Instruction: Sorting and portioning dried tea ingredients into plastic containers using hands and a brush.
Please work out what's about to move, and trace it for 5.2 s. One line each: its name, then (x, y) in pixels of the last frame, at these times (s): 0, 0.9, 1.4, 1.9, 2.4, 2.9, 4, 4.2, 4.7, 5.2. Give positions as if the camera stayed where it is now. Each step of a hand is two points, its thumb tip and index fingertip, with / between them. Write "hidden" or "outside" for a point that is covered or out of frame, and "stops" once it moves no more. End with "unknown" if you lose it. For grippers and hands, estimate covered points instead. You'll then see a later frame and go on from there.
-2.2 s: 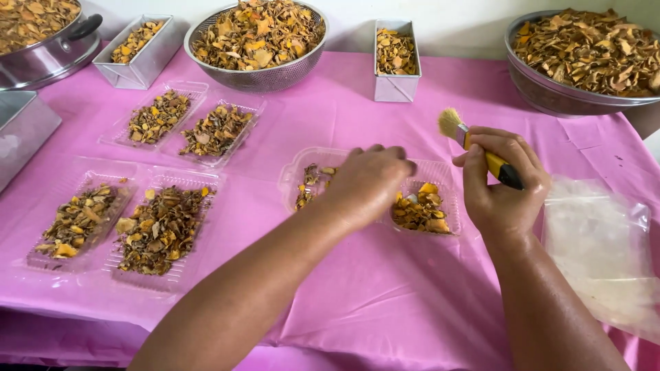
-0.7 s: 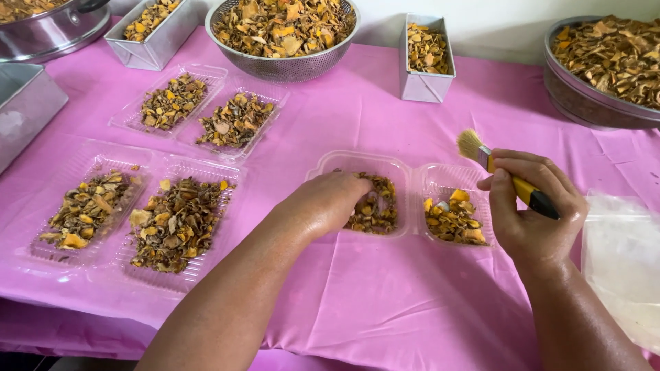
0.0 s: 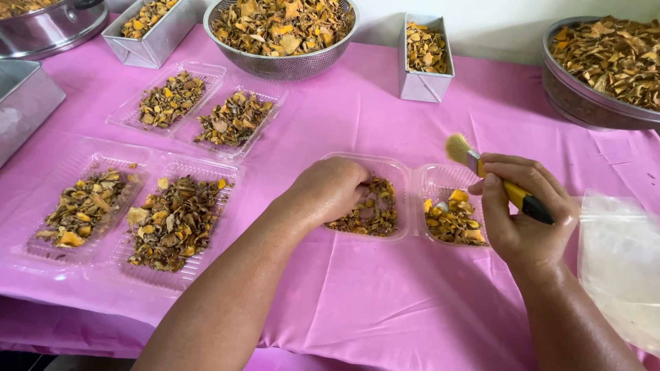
yellow and black paintbrush: (497, 179) (454, 197) (498, 178) (508, 170) (487, 183) (552, 155) (461, 202) (442, 195) (477, 183) (475, 181)
small dried root chip: hidden (379, 170) (379, 167) (402, 166) (404, 170) (458, 188) hidden hidden hidden hidden
small dried root chip: hidden hidden hidden hidden hidden hidden (372, 177) (375, 174) (384, 177) (386, 174)
left hand: (358, 192)/(357, 198) (376, 180)/(385, 186) (380, 169)/(383, 168) (393, 163)/(391, 170) (399, 166)/(398, 171) (436, 184)/(441, 185) (362, 181)/(378, 164) (363, 182)/(378, 156) (374, 186)/(385, 139) (370, 183)/(390, 129)
right hand: (497, 175)/(484, 177) (455, 197)/(442, 194) (501, 181)/(492, 172) (506, 171)/(499, 172) (490, 177)/(486, 180) (555, 145)/(541, 143) (462, 206)/(450, 197) (440, 203)/(429, 192) (473, 186)/(461, 175) (475, 180)/(466, 172)

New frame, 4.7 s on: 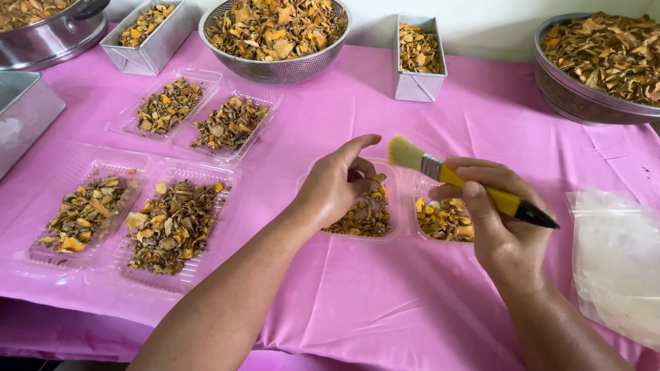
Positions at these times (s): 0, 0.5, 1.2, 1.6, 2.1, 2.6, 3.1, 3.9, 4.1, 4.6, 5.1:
yellow and black paintbrush: (467, 182) (466, 181) (503, 169) (529, 157) (520, 159) (494, 173) (482, 182) (448, 192) (443, 210) (432, 192) (439, 187)
small dried root chip: (379, 178) (381, 175) (382, 175) (434, 185) hidden hidden hidden hidden hidden hidden hidden
small dried root chip: hidden hidden hidden hidden hidden hidden (360, 171) (384, 177) (391, 180) (414, 191) (422, 201)
left hand: (370, 187)/(380, 141) (366, 185)/(384, 131) (368, 185)/(384, 128) (434, 195)/(437, 185) (366, 177)/(381, 174) (346, 194)/(347, 188) (350, 180)/(371, 163) (375, 181)/(379, 152) (375, 181)/(379, 151) (409, 194)/(421, 149) (414, 193)/(419, 187)
right hand: (463, 185)/(452, 174) (466, 179)/(457, 171) (501, 165)/(494, 159) (529, 149)/(521, 151) (520, 154)/(515, 153) (493, 167)/(483, 167) (479, 174)/(469, 173) (441, 193)/(444, 187) (428, 204)/(431, 198) (417, 197)/(414, 186) (427, 192)/(416, 194)

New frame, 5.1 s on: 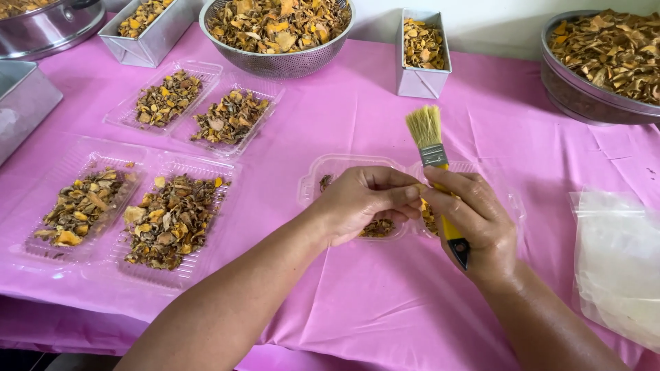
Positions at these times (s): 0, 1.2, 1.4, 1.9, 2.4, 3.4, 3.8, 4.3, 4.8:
yellow and black paintbrush: (440, 185) (518, 160) (522, 157) (517, 158) (498, 169) (480, 179) (461, 196) (436, 205) (456, 190)
small dried root chip: (423, 199) (419, 180) hidden hidden hidden hidden hidden hidden hidden
left hand: (415, 190)/(420, 185) (416, 181)/(418, 180) (449, 190)/(445, 196) (340, 217)/(362, 212) (350, 203)/(351, 203) (359, 210)/(353, 205) (364, 181)/(366, 183) (372, 181)/(374, 186) (373, 176)/(376, 183)
right hand: (428, 190)/(417, 192) (515, 161)/(506, 155) (520, 157)/(511, 153) (514, 160)/(505, 155) (497, 168)/(487, 165) (474, 178)/(465, 177) (462, 195)/(450, 189) (431, 206)/(427, 198) (451, 191)/(448, 181)

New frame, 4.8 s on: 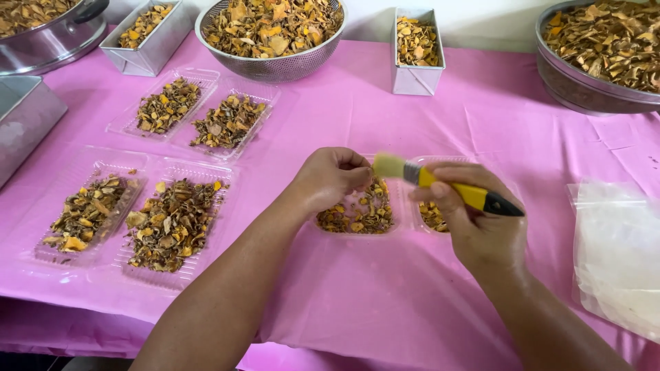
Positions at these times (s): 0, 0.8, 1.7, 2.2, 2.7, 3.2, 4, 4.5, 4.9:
yellow and black paintbrush: (445, 184) (426, 184) (464, 183) (531, 148) (526, 150) (503, 157) (436, 206) (431, 186) (438, 179)
small dried root chip: (372, 168) (407, 186) (380, 162) hidden hidden hidden hidden hidden hidden
thin dried root sliver: hidden hidden hidden hidden hidden hidden (370, 172) (403, 180) (410, 183)
left hand: (367, 174)/(370, 180) (402, 186)/(407, 180) (374, 161)/(377, 163) (440, 180)/(440, 185) (365, 196)/(359, 189) (355, 200)/(349, 198) (363, 174)/(369, 172) (392, 182)/(399, 176) (401, 181)/(407, 181)
right hand: (440, 185)/(438, 176) (412, 192)/(408, 189) (454, 182)/(448, 178) (525, 143)/(517, 140) (521, 147)/(514, 144) (499, 154)/(489, 157) (426, 211)/(413, 206) (416, 193)/(417, 181) (424, 186)/(418, 186)

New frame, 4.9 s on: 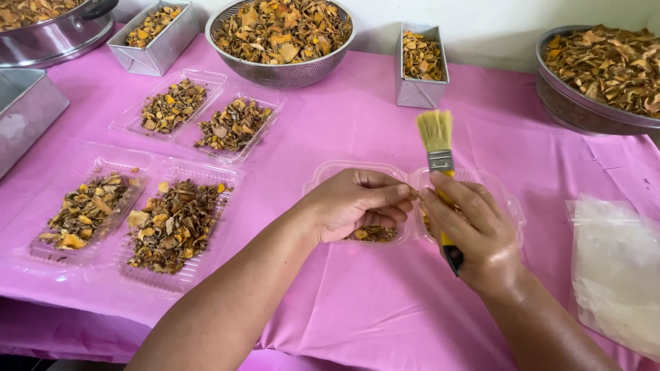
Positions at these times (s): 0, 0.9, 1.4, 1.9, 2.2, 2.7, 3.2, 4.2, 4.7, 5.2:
yellow and black paintbrush: (444, 190) (476, 191) (504, 180) (519, 170) (503, 175) (490, 185) (486, 187) (439, 222) (439, 195) (441, 189)
thin dried root sliver: (416, 193) (389, 165) (400, 180) hidden hidden hidden hidden hidden hidden hidden
yellow-brown dried root slice: hidden hidden hidden hidden hidden hidden (384, 194) (377, 177) (415, 199) (414, 192)
left hand: (406, 190)/(411, 191) (379, 165)/(382, 163) (392, 180)/(395, 183) (404, 197)/(422, 190) (347, 203)/(351, 199) (367, 213)/(368, 211) (366, 194)/(380, 195) (369, 183)/(382, 163) (412, 203)/(429, 174) (409, 192)/(409, 189)
right hand: (430, 197)/(424, 196) (471, 190)/(457, 192) (495, 176)/(487, 172) (517, 166)/(503, 161) (500, 170)/(489, 166) (487, 181)/(476, 176) (481, 184)/(471, 179) (433, 218)/(420, 217) (425, 204)/(422, 191) (431, 201)/(421, 200)

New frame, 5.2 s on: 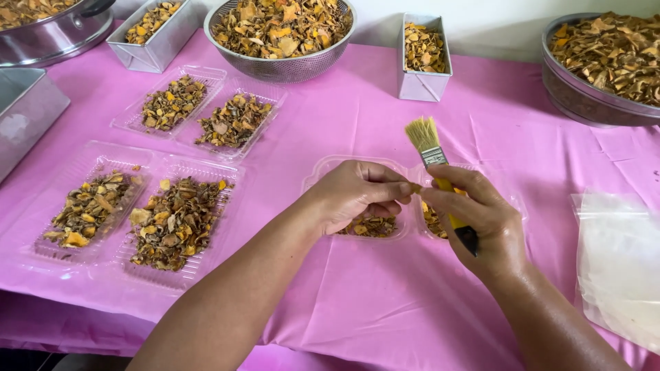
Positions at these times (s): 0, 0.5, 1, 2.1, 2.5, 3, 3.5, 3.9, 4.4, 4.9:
yellow and black paintbrush: (443, 184) (474, 188) (452, 203) (526, 160) (510, 167) (509, 170) (506, 172) (507, 173) (503, 174) (483, 185)
yellow-brown dried root slice: (416, 188) (404, 178) (387, 162) hidden hidden hidden hidden hidden hidden hidden
left hand: (411, 188)/(411, 185) (396, 172)/(397, 179) (382, 162)/(384, 168) (356, 190)/(365, 190) (360, 202)/(371, 190) (368, 201)/(382, 199) (364, 197)/(384, 204) (381, 210)/(380, 209) (379, 178)/(389, 181) (374, 175)/(379, 154)
right hand: (433, 197)/(423, 195) (456, 194)/(452, 184) (444, 204)/(436, 201) (523, 158)/(511, 154) (505, 162)/(495, 160) (504, 163)/(493, 161) (503, 166)/(491, 164) (503, 166)/(491, 163) (497, 168)/(486, 167) (476, 176)/(467, 173)

